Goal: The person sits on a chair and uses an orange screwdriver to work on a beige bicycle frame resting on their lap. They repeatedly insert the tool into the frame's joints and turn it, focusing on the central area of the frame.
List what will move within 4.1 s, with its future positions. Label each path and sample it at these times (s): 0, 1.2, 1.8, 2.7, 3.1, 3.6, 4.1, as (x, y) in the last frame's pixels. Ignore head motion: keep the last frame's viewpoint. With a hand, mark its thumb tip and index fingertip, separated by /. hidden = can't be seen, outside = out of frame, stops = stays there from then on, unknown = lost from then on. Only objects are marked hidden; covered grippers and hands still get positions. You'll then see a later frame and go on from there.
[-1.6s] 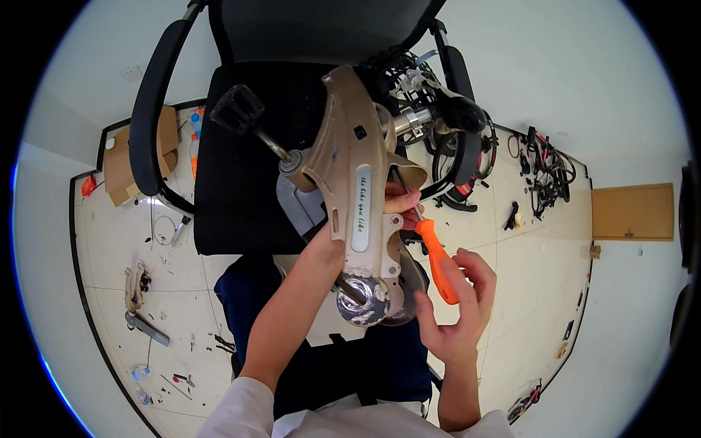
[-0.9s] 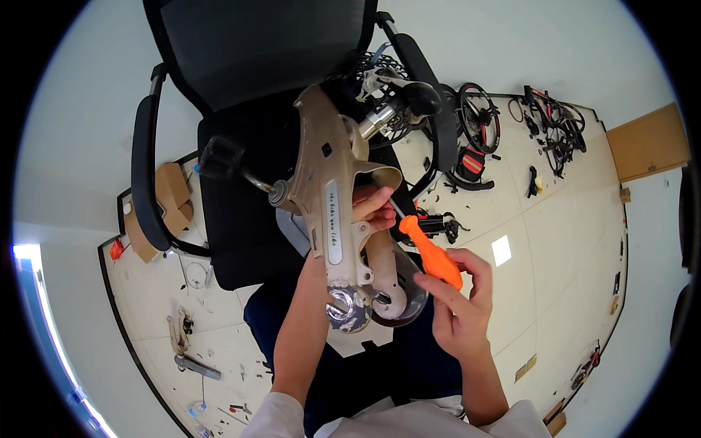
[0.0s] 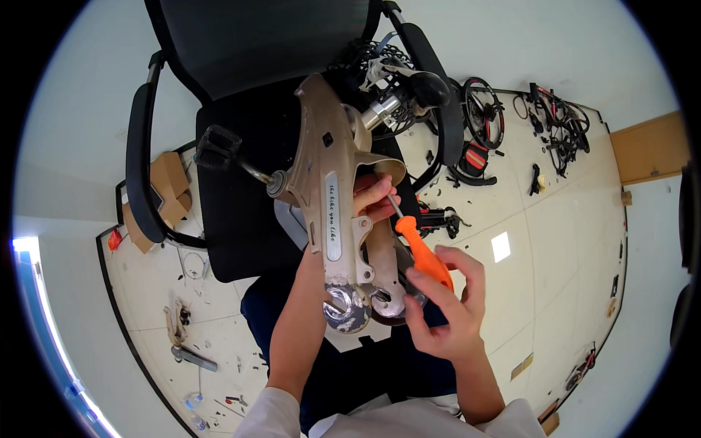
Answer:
orange-handled screwdriver: (415, 242) (410, 248) (419, 237) (420, 236) (407, 253) (320, 260) (321, 261)
left hand: (384, 183)/(386, 178) (386, 178)/(396, 174) (388, 179)/(402, 178) (384, 182)/(396, 176) (376, 193)/(385, 185) (314, 203)/(316, 192) (317, 200)/(320, 187)
right hand: (416, 296)/(414, 274) (436, 265)/(449, 237) (427, 267)/(432, 272) (456, 252)/(411, 268) (410, 275)/(399, 264) (314, 282)/(320, 273) (312, 285)/(322, 268)

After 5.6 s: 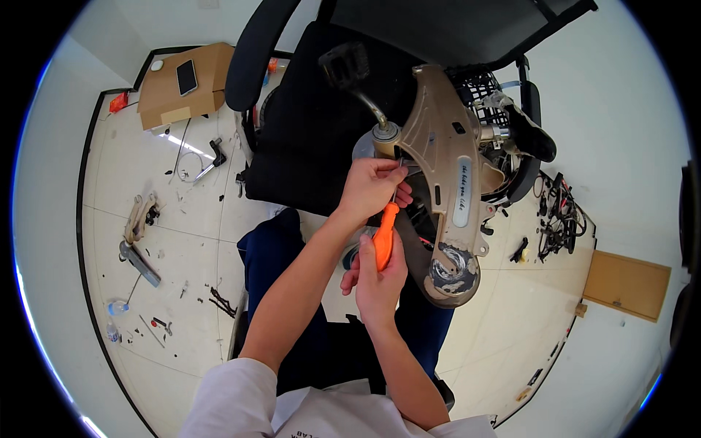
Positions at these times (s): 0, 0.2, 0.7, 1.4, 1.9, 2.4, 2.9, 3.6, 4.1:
right hand: (364, 238)/(370, 229) (364, 237)/(369, 228) (374, 245)/(384, 226) (379, 258)/(399, 232) (382, 265)/(363, 247) (380, 262)/(372, 256) (386, 261)/(373, 261) (407, 262)/(373, 251) (402, 257)/(374, 252)

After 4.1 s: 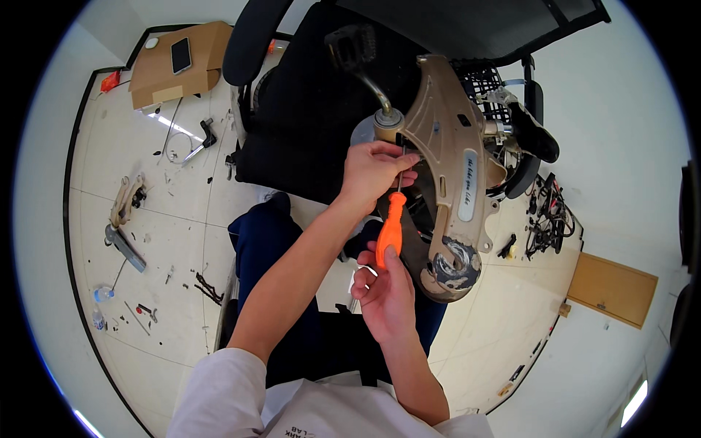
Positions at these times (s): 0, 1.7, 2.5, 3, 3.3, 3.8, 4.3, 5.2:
orange-handled screwdriver: (393, 216) (465, 248) (463, 239) (473, 236) (478, 236) (489, 236) (487, 236) (478, 237)
left hand: (413, 154)/(406, 156) (484, 189)/(477, 182) (481, 179)/(477, 180) (483, 179)/(468, 181) (486, 178)/(480, 183) (488, 177)/(490, 182) (489, 179)/(492, 174) (483, 184)/(481, 186)
right hand: (399, 248)/(370, 242) (447, 298)/(463, 278) (449, 287)/(462, 273) (459, 281)/(476, 261) (479, 283)/(490, 250) (481, 280)/(494, 253) (472, 280)/(489, 253) (475, 267)/(490, 248)

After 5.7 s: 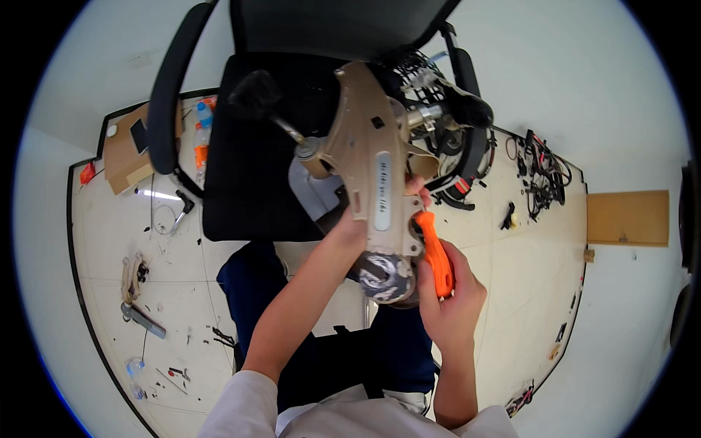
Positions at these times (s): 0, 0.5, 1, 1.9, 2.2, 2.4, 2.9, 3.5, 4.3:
orange-handled screwdriver: (430, 238) (348, 236) (349, 235) (345, 232) (346, 232) (354, 229) (350, 234) (433, 235) (431, 226)
left hand: (419, 178)/(419, 185) (345, 179)/(356, 178) (348, 176)/(359, 176) (345, 173)/(357, 174) (342, 174)/(355, 177) (347, 176)/(357, 178) (348, 179)/(355, 185) (284, 253)/(284, 244) (270, 266)/(262, 267)
right hand: (418, 268)/(440, 242) (341, 269)/(356, 235) (340, 268)/(359, 233) (335, 269)/(341, 231) (344, 268)/(338, 239) (340, 261)/(353, 227) (340, 268)/(360, 237) (424, 261)/(443, 238) (422, 249)/(440, 227)

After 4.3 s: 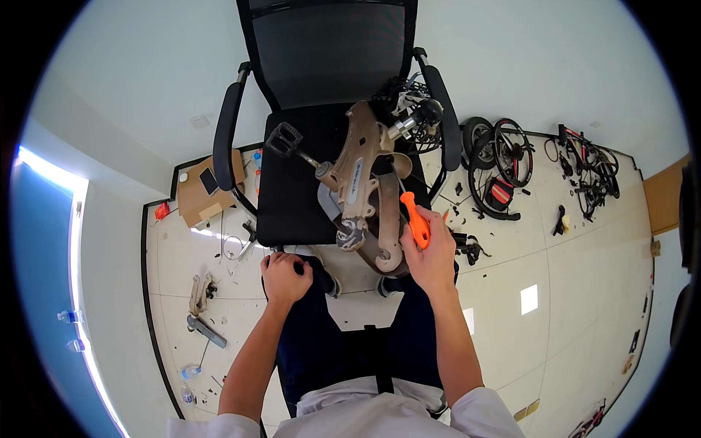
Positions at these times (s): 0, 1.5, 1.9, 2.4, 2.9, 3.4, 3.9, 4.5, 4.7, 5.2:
orange-handled screwdriver: (412, 209) (400, 190) (411, 190) (395, 193) (405, 200) (355, 217) (352, 214) stops
left hand: (306, 265)/(301, 266) (308, 264)/(303, 264) (305, 265)/(301, 265) (309, 276)/(306, 273) (327, 313)/(321, 299) stops
right hand: (408, 230)/(420, 209) (405, 219)/(401, 206) (407, 191)/(409, 189) (388, 216)/(395, 201) (402, 216)/(407, 197) (352, 233)/(355, 209) (349, 227)/(353, 205) stops

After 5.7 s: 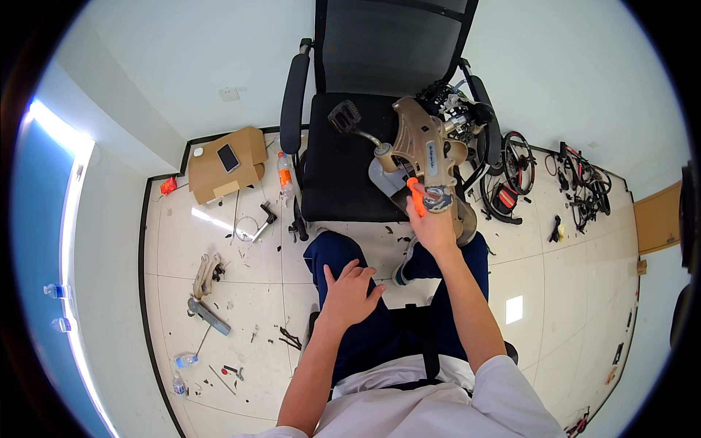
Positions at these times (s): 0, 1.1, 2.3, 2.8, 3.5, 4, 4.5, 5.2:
orange-handled screwdriver: (415, 189) (406, 187) (401, 195) (401, 194) (403, 191) (408, 195) (421, 215) (467, 186)
left hand: (382, 288)/(372, 274) (382, 288)/(373, 273) (406, 219)/(394, 207) (388, 212)/(418, 222) (413, 221)/(412, 202) (402, 201)/(419, 210) (411, 216)/(419, 229) (344, 236)/(340, 233)
right hand: (408, 203)/(413, 188) (410, 210)/(407, 197) (410, 208)/(407, 194) (400, 179)/(395, 190) (399, 188)/(401, 196) (409, 184)/(397, 191) (423, 196)/(419, 196) (471, 194)/(468, 192)

